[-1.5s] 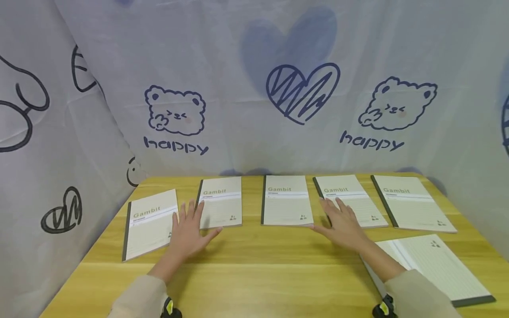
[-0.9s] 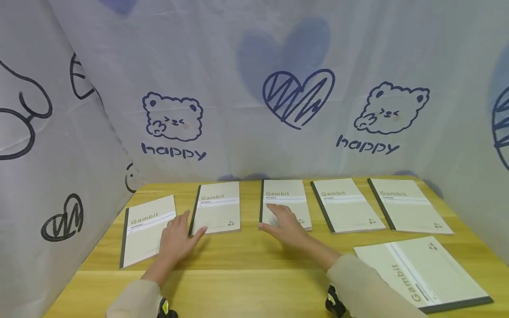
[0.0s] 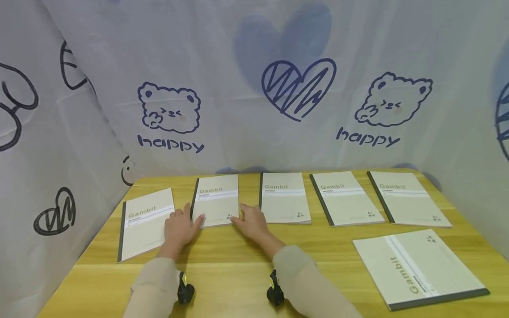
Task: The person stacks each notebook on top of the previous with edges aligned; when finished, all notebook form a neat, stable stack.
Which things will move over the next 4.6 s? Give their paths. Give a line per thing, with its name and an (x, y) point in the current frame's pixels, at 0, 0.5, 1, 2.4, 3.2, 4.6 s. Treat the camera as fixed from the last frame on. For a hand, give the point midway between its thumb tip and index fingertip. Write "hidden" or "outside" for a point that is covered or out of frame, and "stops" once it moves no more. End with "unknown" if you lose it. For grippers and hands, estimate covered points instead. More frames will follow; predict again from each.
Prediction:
cream Gambit notebook: (217, 200) (217, 199) (217, 202) (225, 219) (237, 210) (283, 192)
left hand: (197, 207) (199, 208) (201, 213) (209, 235) (216, 226) (262, 204)
right hand: (234, 211) (231, 209) (232, 222) (248, 231) (262, 222) (299, 205)

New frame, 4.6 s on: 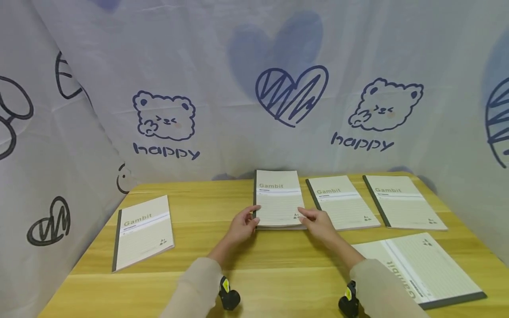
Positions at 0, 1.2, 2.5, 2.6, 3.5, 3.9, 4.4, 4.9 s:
cream Gambit notebook: (143, 231) (143, 231) (143, 231) (143, 231) (143, 231) (143, 231) (148, 227) (162, 229)
left hand: (258, 209) (258, 218) (216, 207) (211, 209) (162, 240) (151, 255) (157, 257) (169, 260)
right hand: (295, 210) (295, 214) (271, 214) (265, 216) (214, 252) (205, 254) (202, 256) (198, 257)

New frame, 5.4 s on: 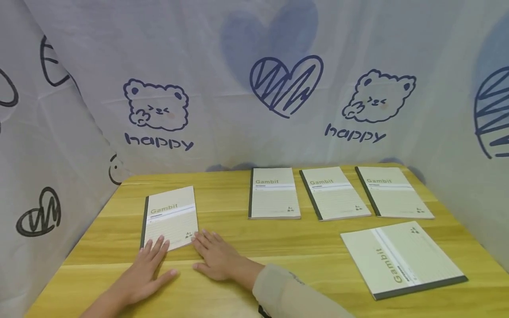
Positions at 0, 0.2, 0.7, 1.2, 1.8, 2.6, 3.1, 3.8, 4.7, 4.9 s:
cream Gambit notebook: (170, 218) (179, 218) (192, 216) (200, 215) (210, 217) stops
left hand: (175, 251) (183, 251) (196, 247) (203, 247) (212, 251) (195, 233) (192, 235) (194, 235) (197, 236) (200, 236)
right hand: (194, 246) (200, 244) (214, 241) (224, 242) (236, 243) (234, 225) (234, 225) (232, 228) (235, 224) (237, 222)

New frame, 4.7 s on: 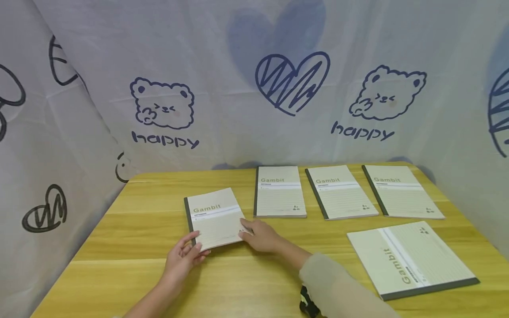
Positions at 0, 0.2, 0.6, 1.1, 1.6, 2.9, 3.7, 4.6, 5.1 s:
cream Gambit notebook: (216, 217) (218, 217) (233, 209) (257, 203) (271, 197) (279, 188) stops
left hand: (202, 234) (205, 234) (216, 229) (238, 221) (252, 213) (260, 201) (259, 203) (265, 191) (294, 196)
right hand: (240, 223) (243, 220) (255, 218) (275, 215) (286, 208) (292, 197) (291, 201) (315, 189) (351, 191)

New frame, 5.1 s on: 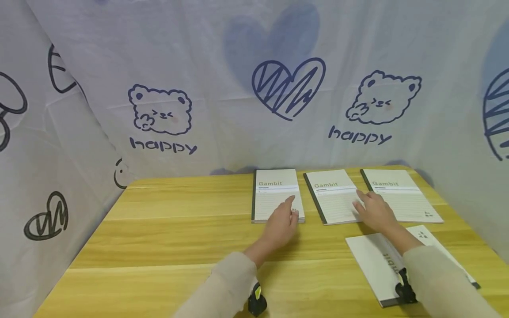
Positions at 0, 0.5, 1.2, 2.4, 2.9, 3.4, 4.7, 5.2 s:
cream Gambit notebook: (337, 195) (337, 195) (334, 196) (334, 198) (331, 197) (325, 192) (288, 184) (281, 190)
left hand: (292, 201) (317, 214) (324, 221) (319, 207) (316, 204) (304, 199) (265, 194) (259, 199)
right hand: (349, 194) (357, 202) (348, 208) (345, 212) (347, 209) (342, 204) (305, 194) (298, 197)

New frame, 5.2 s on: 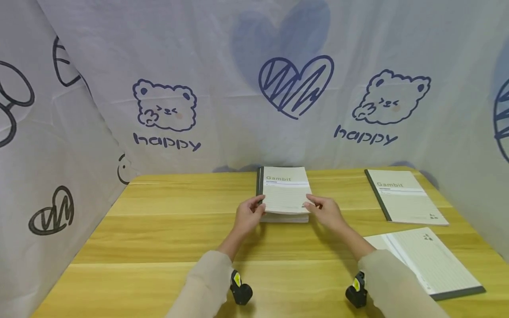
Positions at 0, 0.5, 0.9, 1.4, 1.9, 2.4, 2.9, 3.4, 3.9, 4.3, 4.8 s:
left hand: (264, 197) (261, 199) (262, 202) (261, 206) (261, 204) (263, 204) (277, 207) (302, 228) (336, 249) (365, 278) (371, 291)
right hand: (302, 197) (299, 197) (296, 200) (294, 202) (293, 203) (295, 203) (331, 201) (355, 218) (362, 228) (367, 235) (362, 231)

